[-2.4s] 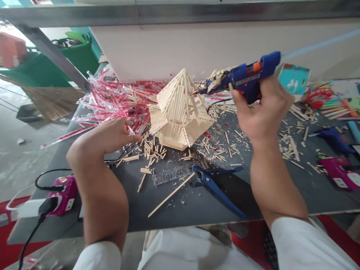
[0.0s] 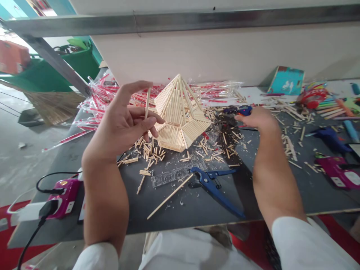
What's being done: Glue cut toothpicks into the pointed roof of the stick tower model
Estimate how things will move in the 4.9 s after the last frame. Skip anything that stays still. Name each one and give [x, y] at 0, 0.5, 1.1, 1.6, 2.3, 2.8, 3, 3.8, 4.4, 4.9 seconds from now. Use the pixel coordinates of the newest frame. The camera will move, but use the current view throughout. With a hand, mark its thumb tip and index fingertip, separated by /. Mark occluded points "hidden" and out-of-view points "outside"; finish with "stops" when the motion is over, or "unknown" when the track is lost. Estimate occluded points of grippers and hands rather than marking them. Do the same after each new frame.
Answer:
blue hot glue gun with orange trigger: [249, 99] [247, 123] stops
short cut wooden stick: [147, 103] [168, 113] [174, 123] [176, 126] [187, 109] [187, 108] [187, 108] [187, 108] [187, 108] hidden
left hand: [158, 121]/[152, 87] [174, 118]/[173, 108] [182, 136]/[178, 118] [177, 142]/[187, 111] [180, 124]/[174, 100] [179, 123]/[177, 99] [180, 124]/[179, 99] [183, 127]/[178, 99] [176, 114]/[174, 98] [184, 111]/[172, 86]

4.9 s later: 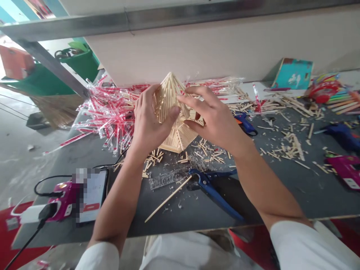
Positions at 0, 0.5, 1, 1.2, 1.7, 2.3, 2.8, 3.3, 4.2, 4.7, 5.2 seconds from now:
right hand: [191, 119]/[175, 98] [187, 119]/[174, 98] [189, 119]/[176, 98] [191, 120]/[177, 98] [189, 119]/[183, 101] [192, 104]/[199, 106] [193, 101]/[196, 100] [182, 115]/[175, 90] [188, 114]/[186, 113] [191, 121]/[190, 111] [191, 121]/[188, 109]

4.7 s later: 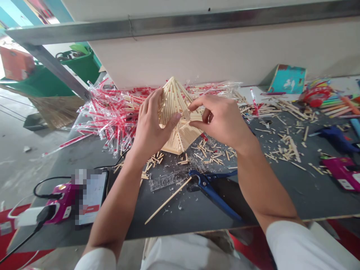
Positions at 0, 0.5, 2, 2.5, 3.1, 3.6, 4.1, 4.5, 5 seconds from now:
left hand: [180, 117]/[167, 90] [180, 117]/[167, 89] [180, 124]/[164, 97] [178, 125]/[167, 95] [170, 125]/[164, 88] [178, 127]/[179, 96] [179, 126]/[178, 113] [177, 125]/[179, 121] [175, 123]/[183, 117]
right hand: [192, 123]/[191, 113] [191, 123]/[189, 112] [197, 104]/[196, 97] [194, 118]/[197, 121] [193, 126]/[193, 123] [183, 123]/[178, 108] [180, 123]/[177, 116] [179, 122]/[178, 116] [178, 119]/[179, 117]

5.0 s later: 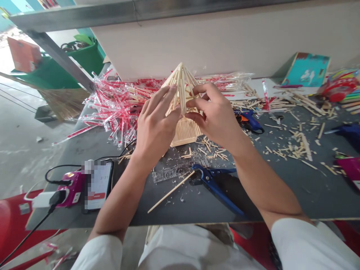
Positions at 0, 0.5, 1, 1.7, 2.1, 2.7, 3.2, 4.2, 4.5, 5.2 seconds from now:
left hand: [179, 114]/[189, 109] [176, 113]/[187, 111] [175, 113]/[189, 108] [177, 113]/[188, 101] [173, 114]/[187, 103] [175, 115]/[187, 105] [176, 114]/[183, 110] [181, 115]/[184, 116] [186, 122]/[181, 125] [157, 123]/[157, 120]
right hand: [184, 111]/[184, 109] [183, 112]/[182, 107] [183, 112]/[183, 108] [183, 113]/[180, 94] [181, 117]/[173, 89] [183, 113]/[175, 92] [191, 110]/[192, 109] [202, 105]/[200, 87] [205, 101]/[205, 102] [237, 118]/[233, 114]

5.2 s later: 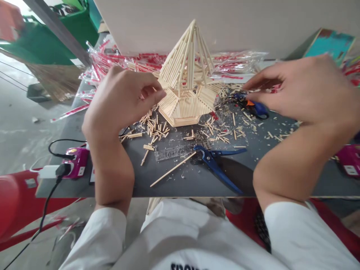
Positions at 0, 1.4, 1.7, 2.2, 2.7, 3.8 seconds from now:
long wooden stick: [173, 169] [173, 169] [172, 170] [160, 174] [193, 95] hidden
left hand: [165, 94]/[163, 93] [160, 98]/[158, 96] [163, 100]/[162, 98] [168, 103]/[170, 98] [183, 99]/[183, 103] [188, 102]/[187, 109]
right hand: [249, 94]/[245, 90] [168, 171]/[166, 176] [169, 175]/[165, 177] [164, 172]/[165, 172] [192, 90]/[190, 87] [202, 91]/[198, 92]

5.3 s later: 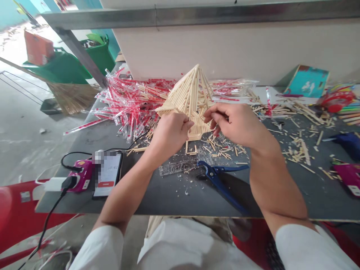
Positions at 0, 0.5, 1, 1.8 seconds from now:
right hand: [210, 116]/[203, 119] [216, 94]/[221, 81] [198, 83]/[207, 66] [202, 86]/[216, 69]

